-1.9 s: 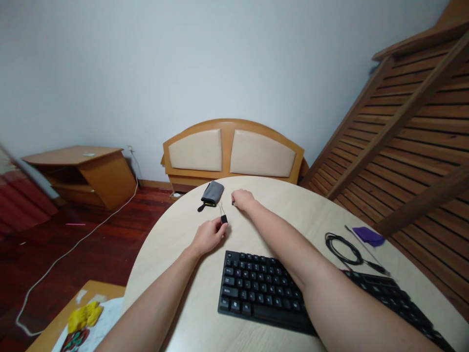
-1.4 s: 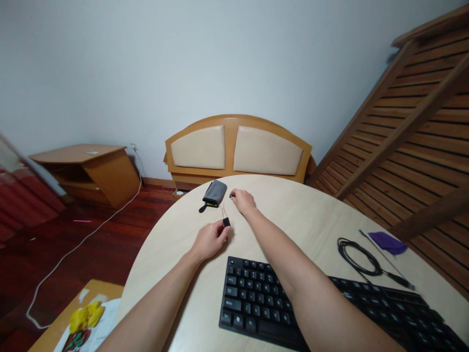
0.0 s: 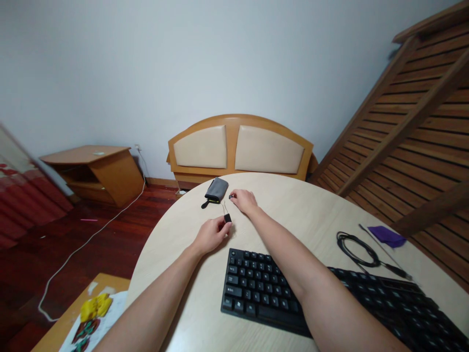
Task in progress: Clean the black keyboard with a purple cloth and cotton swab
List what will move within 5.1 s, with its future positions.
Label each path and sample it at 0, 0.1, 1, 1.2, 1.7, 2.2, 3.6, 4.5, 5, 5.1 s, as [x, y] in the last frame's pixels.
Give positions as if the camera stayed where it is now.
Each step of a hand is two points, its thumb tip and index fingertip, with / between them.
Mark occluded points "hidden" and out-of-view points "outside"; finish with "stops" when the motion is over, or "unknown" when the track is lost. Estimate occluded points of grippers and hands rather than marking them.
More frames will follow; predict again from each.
black binder clip: [227, 218] [227, 218] [242, 231] [242, 231] [244, 234] [243, 233] [242, 238] [241, 233] [246, 234] [246, 232]
left hand: [231, 223]/[228, 232] [231, 223]/[228, 232] [250, 240]/[245, 246] [251, 240]/[244, 247] [251, 244]/[244, 249] [252, 245]/[244, 249] [252, 252]/[243, 249] [250, 246]/[243, 246] [252, 246]/[249, 247] [253, 244]/[250, 243]
right hand: [231, 198]/[231, 195] [232, 199]/[231, 192] [257, 250]/[252, 254] [255, 252]/[253, 256] [255, 254]/[250, 256] [254, 255]/[249, 255] [253, 257]/[249, 255] [248, 259]/[247, 252] [252, 257]/[249, 250] [254, 256]/[250, 247]

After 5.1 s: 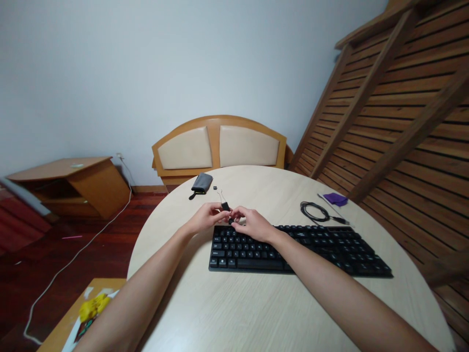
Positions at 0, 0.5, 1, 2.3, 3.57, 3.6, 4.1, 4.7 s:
black binder clip: [226, 207] [226, 205] [225, 204] [218, 204] [217, 204] [217, 204] [216, 203] [224, 206]
small black keycap: [231, 221] [232, 220] [232, 219] [230, 192] [222, 186] stops
left hand: [231, 214]/[230, 217] [232, 211]/[227, 217] [232, 210]/[227, 215] [221, 209]/[217, 215] [220, 208]/[217, 215] [220, 208]/[217, 215] [220, 208]/[216, 215] [229, 211]/[227, 218]
right hand: [234, 225]/[231, 219] [234, 224]/[232, 216] [232, 220]/[228, 218] [232, 196]/[229, 193] [223, 190]/[222, 187] [223, 190]/[222, 187] [221, 190]/[221, 187] [232, 202]/[231, 199]

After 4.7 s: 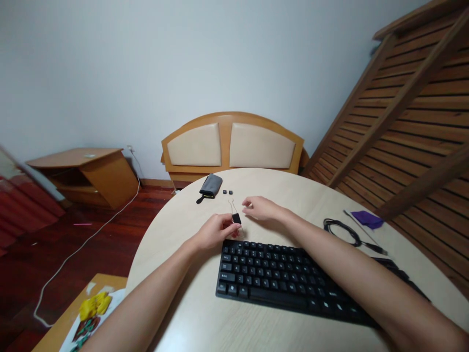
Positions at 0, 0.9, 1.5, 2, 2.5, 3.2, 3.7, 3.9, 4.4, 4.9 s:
black binder clip: [236, 218] [243, 225] [248, 233] [248, 230] [246, 234] [241, 221] [241, 217] stops
small black keycap: hidden hidden hidden hidden hidden [246, 241] [249, 234] stops
left hand: [242, 225]/[238, 232] [248, 233]/[244, 237] [250, 239]/[241, 243] [250, 237]/[240, 241] [249, 241]/[241, 242] [248, 228]/[240, 233] [248, 225]/[243, 231] [249, 223]/[244, 228] [251, 224]/[247, 228] [249, 221]/[244, 227]
right hand: [244, 211]/[242, 206] [249, 247]/[247, 242] [249, 245]/[248, 245] [250, 244]/[250, 245] [249, 245]/[248, 245] [248, 242]/[245, 240] [249, 240]/[247, 229] [250, 237]/[249, 229] stops

